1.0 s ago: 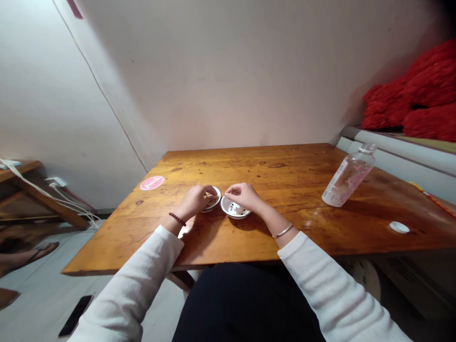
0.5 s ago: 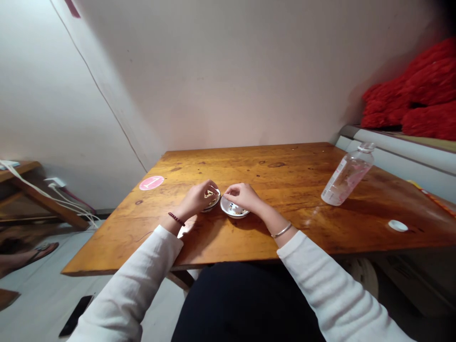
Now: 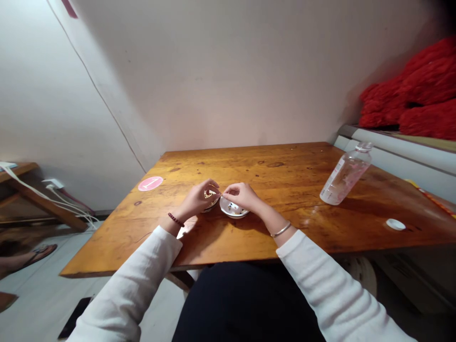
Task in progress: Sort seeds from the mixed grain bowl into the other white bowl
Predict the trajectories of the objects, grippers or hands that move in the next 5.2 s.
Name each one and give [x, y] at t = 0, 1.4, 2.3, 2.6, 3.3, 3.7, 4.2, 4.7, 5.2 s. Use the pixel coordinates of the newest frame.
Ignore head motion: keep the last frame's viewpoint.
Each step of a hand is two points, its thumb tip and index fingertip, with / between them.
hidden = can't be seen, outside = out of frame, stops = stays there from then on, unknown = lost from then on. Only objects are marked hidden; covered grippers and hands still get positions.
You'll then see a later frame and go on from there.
left hand: [219, 196]/[219, 189] [220, 196]/[220, 191] [218, 190]/[216, 193] [220, 194]/[219, 191] [221, 195]/[219, 190] [220, 196]/[219, 190] [220, 195]/[219, 189] [212, 192]/[213, 185] [209, 194]/[209, 193]

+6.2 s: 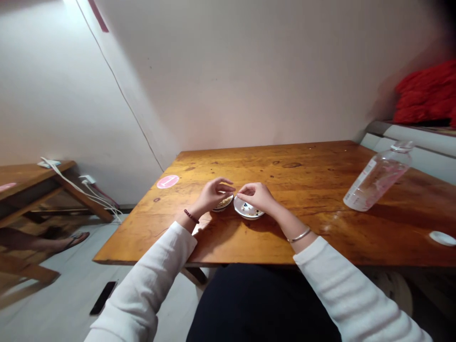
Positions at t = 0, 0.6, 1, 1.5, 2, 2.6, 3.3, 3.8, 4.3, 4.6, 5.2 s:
left hand: [235, 194]/[232, 186] [237, 195]/[233, 185] [236, 195]/[233, 187] [236, 194]/[235, 189] [238, 195]/[234, 190] [237, 193]/[234, 190] [237, 192]/[234, 191] [234, 188]/[232, 188] [231, 196]/[229, 196] [229, 196]/[228, 197] [231, 194]/[229, 189]

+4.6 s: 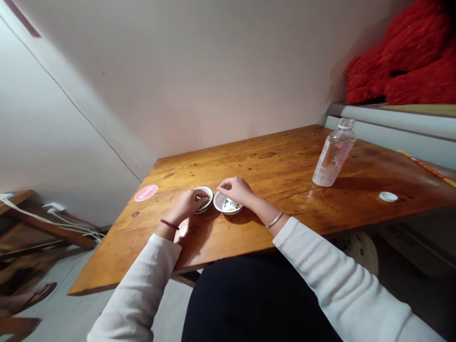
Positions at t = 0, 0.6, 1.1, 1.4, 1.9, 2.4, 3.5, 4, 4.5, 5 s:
left hand: [208, 197]/[208, 199] [210, 195]/[208, 191] [213, 198]/[212, 193] [213, 197]/[212, 193] [211, 195]/[211, 192] [212, 194]/[209, 185] [211, 190]/[207, 183] [212, 191]/[208, 185] [212, 189]/[211, 190] [213, 193]/[211, 183]
right hand: [218, 189]/[218, 190] [218, 194]/[217, 194] [219, 195]/[218, 196] [218, 196]/[218, 196] [215, 199]/[217, 197] [214, 198]/[216, 195] [217, 193]/[216, 194] stops

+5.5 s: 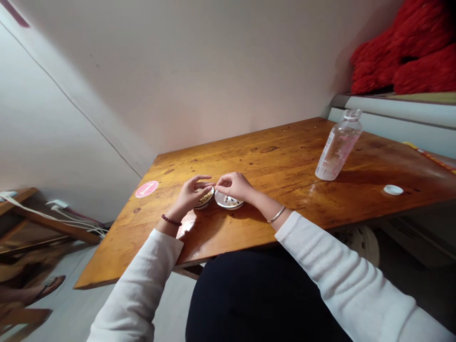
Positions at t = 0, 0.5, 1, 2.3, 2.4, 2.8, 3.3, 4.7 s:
left hand: [214, 188]/[211, 179] [214, 188]/[212, 179] [214, 188]/[212, 178] [207, 189]/[204, 190] [208, 191]/[205, 192] [209, 195]/[206, 195] [208, 189]/[207, 189] [214, 188]/[214, 186]

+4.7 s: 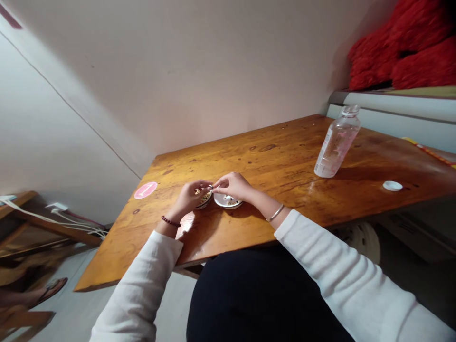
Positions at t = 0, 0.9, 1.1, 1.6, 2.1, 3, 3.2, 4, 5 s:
left hand: [212, 187]/[213, 185] [212, 188]/[208, 182] [212, 188]/[208, 181] [213, 186]/[210, 189] [212, 187]/[212, 186] [212, 186]/[212, 188] [212, 186]/[213, 189] [213, 186]/[213, 190] [209, 195]/[208, 193]

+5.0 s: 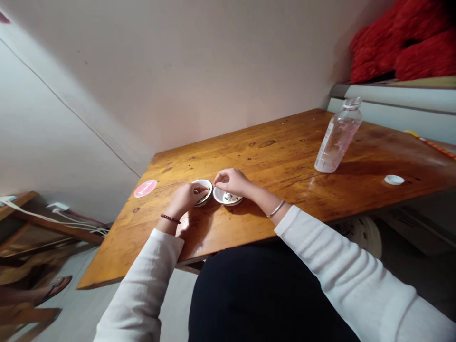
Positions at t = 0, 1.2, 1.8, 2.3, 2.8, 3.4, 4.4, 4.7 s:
left hand: [208, 192]/[207, 191] [210, 183]/[206, 179] [211, 184]/[206, 179] [212, 186]/[207, 180] [210, 185]/[210, 179] [214, 188]/[211, 181] [209, 193]/[209, 191] [209, 193]/[207, 193]

